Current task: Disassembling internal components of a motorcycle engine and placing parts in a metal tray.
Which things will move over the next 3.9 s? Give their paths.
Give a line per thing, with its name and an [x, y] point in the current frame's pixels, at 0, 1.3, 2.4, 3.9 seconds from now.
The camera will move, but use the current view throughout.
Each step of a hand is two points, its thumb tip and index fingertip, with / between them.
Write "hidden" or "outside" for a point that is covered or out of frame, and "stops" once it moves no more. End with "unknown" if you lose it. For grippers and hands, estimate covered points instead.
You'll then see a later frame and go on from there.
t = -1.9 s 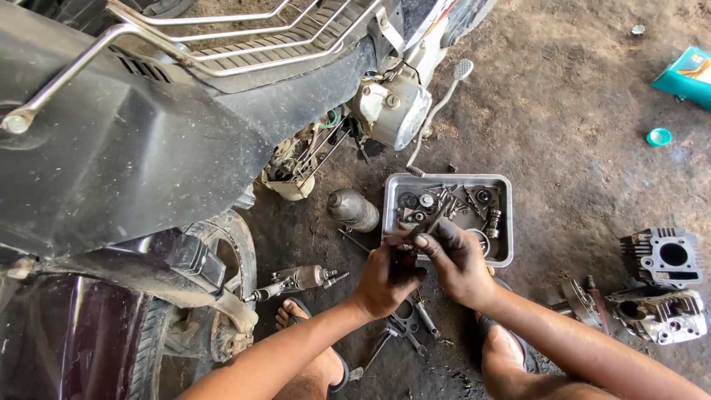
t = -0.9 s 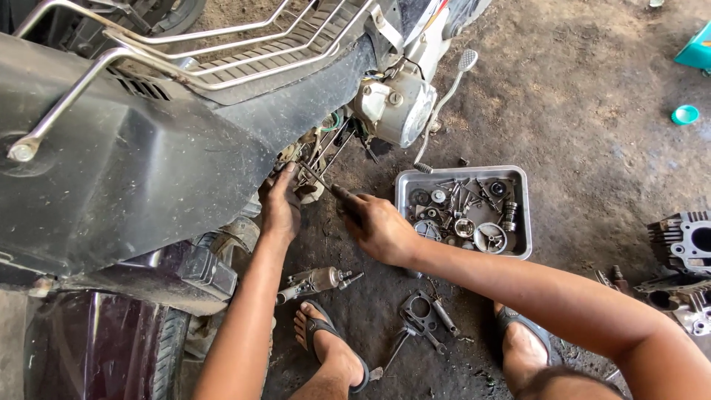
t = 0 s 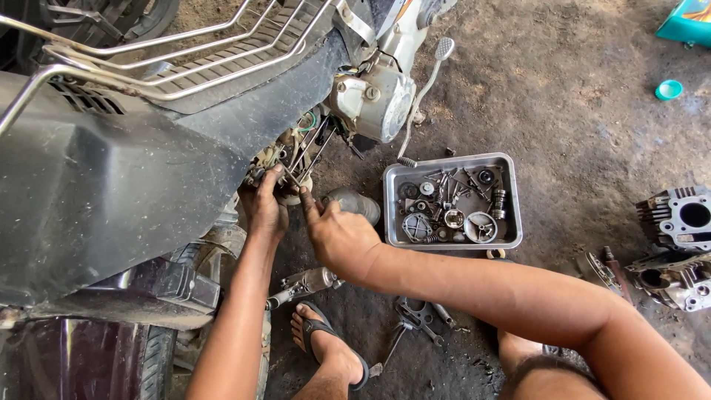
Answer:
left hand: [279, 171]/[272, 174] [269, 167]/[255, 183] [267, 167]/[255, 181] [273, 161]/[270, 176]
right hand: [323, 230]/[307, 189] [317, 229]/[307, 188] [341, 213]/[308, 183] [343, 207]/[310, 182]

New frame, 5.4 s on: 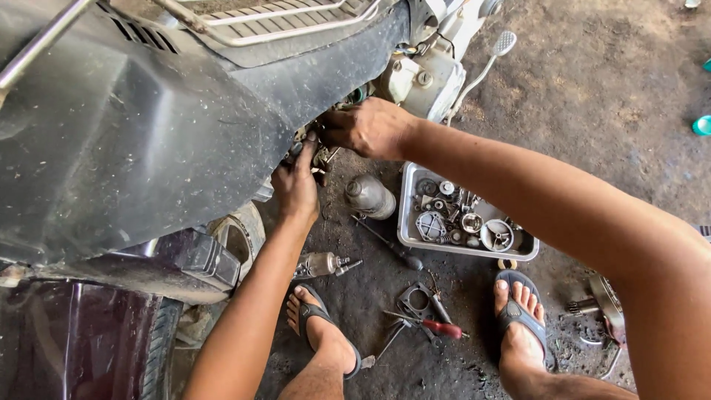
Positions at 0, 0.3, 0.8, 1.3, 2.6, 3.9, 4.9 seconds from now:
grimy plastic bottle: [370, 197] [370, 197] [370, 197] [369, 195] [355, 194] stops
left hand: [304, 145]/[306, 160] [310, 145]/[311, 159] [370, 197]/[331, 166] [386, 191]/[355, 162] [369, 184]/[338, 151] stops
right hand: [347, 130]/[324, 131] [337, 134]/[325, 143] [336, 135]/[332, 136] [341, 131]/[338, 140] [355, 135]/[355, 137] [356, 130]/[349, 139] [360, 132]/[348, 142]

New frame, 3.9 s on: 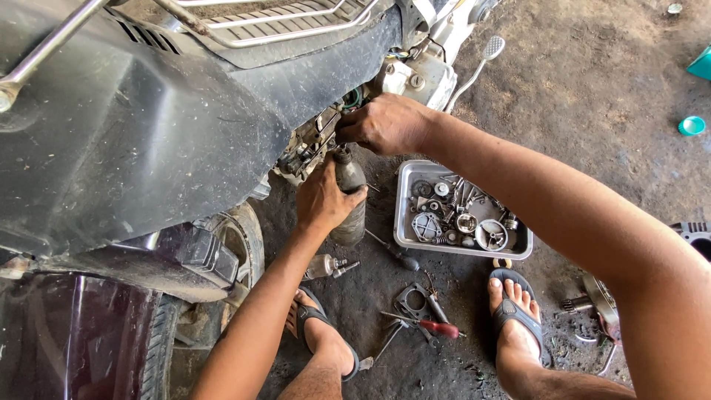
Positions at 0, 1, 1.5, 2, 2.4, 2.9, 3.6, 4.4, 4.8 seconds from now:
grimy plastic bottle: [349, 198] [348, 198] [348, 200] [349, 199] [352, 201] [352, 200] [361, 200] [362, 194] [364, 193]
tan fuel hose: hidden hidden hidden hidden hidden hidden [326, 137] [342, 125] [342, 125]
right hand: [352, 131]/[346, 140] [356, 132]/[345, 143] [358, 136]/[347, 140] [354, 137]/[347, 142] [355, 134]/[345, 142] [346, 146]/[338, 141] [367, 153]/[342, 142] [513, 236]/[508, 207] [501, 218]/[504, 196]

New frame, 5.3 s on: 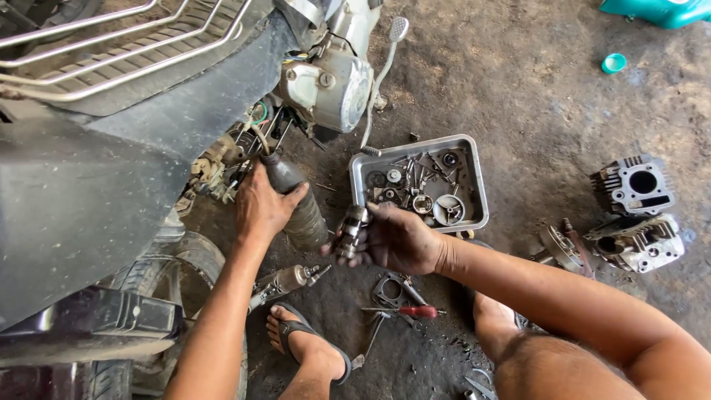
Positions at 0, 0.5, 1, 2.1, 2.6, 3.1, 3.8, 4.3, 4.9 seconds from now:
steel camshaft: [351, 232] [338, 252] [347, 245] [359, 246] [357, 241] [366, 251] [367, 263] [369, 261] [371, 252]
right hand: [375, 202]/[340, 226] [363, 227]/[325, 248] [374, 222]/[345, 234] [364, 209]/[350, 232] [348, 230]/[336, 222] [361, 222]/[325, 238] [364, 219]/[320, 255] [380, 198]/[321, 254] [372, 196]/[337, 246]

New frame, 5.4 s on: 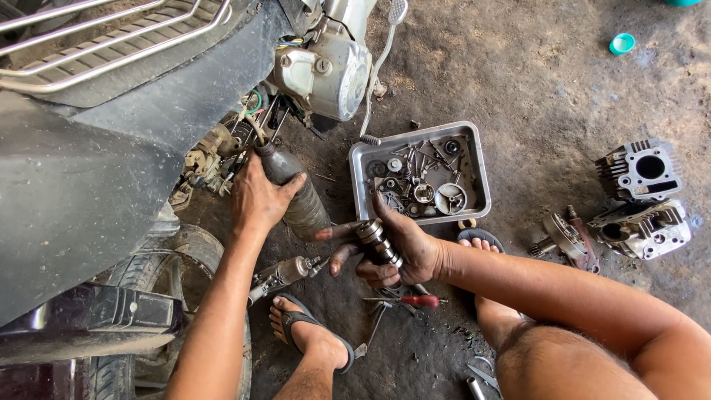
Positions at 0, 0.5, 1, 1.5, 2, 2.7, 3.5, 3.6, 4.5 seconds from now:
steel camshaft: [379, 244] [423, 160] [448, 184] [448, 177] [443, 180] [424, 183] [446, 174] stops
small metal piston: [423, 192] [423, 192] [423, 192] [423, 192] [423, 192] [423, 192] [407, 188] [406, 187] [378, 199]
right hand: [381, 189]/[323, 234] [407, 156]/[410, 156] [442, 181]/[446, 172] [441, 174]/[446, 172] [437, 178]/[437, 174] [416, 190]/[418, 184] [422, 193]/[422, 191] [418, 189]/[418, 187] [385, 201]/[389, 197]

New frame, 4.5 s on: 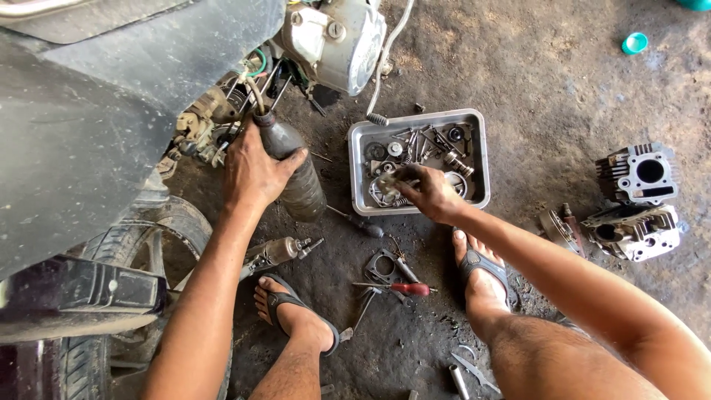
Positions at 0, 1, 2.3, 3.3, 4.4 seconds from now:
grimy plastic bottle: [292, 167] [288, 166] [283, 179] stops
small metal piston: [388, 183] [442, 173] hidden hidden hidden
right hand: [393, 186]/[396, 182] [445, 183]/[449, 166] [249, 110]/[253, 105] [250, 98]/[258, 106] [257, 102]/[259, 99]

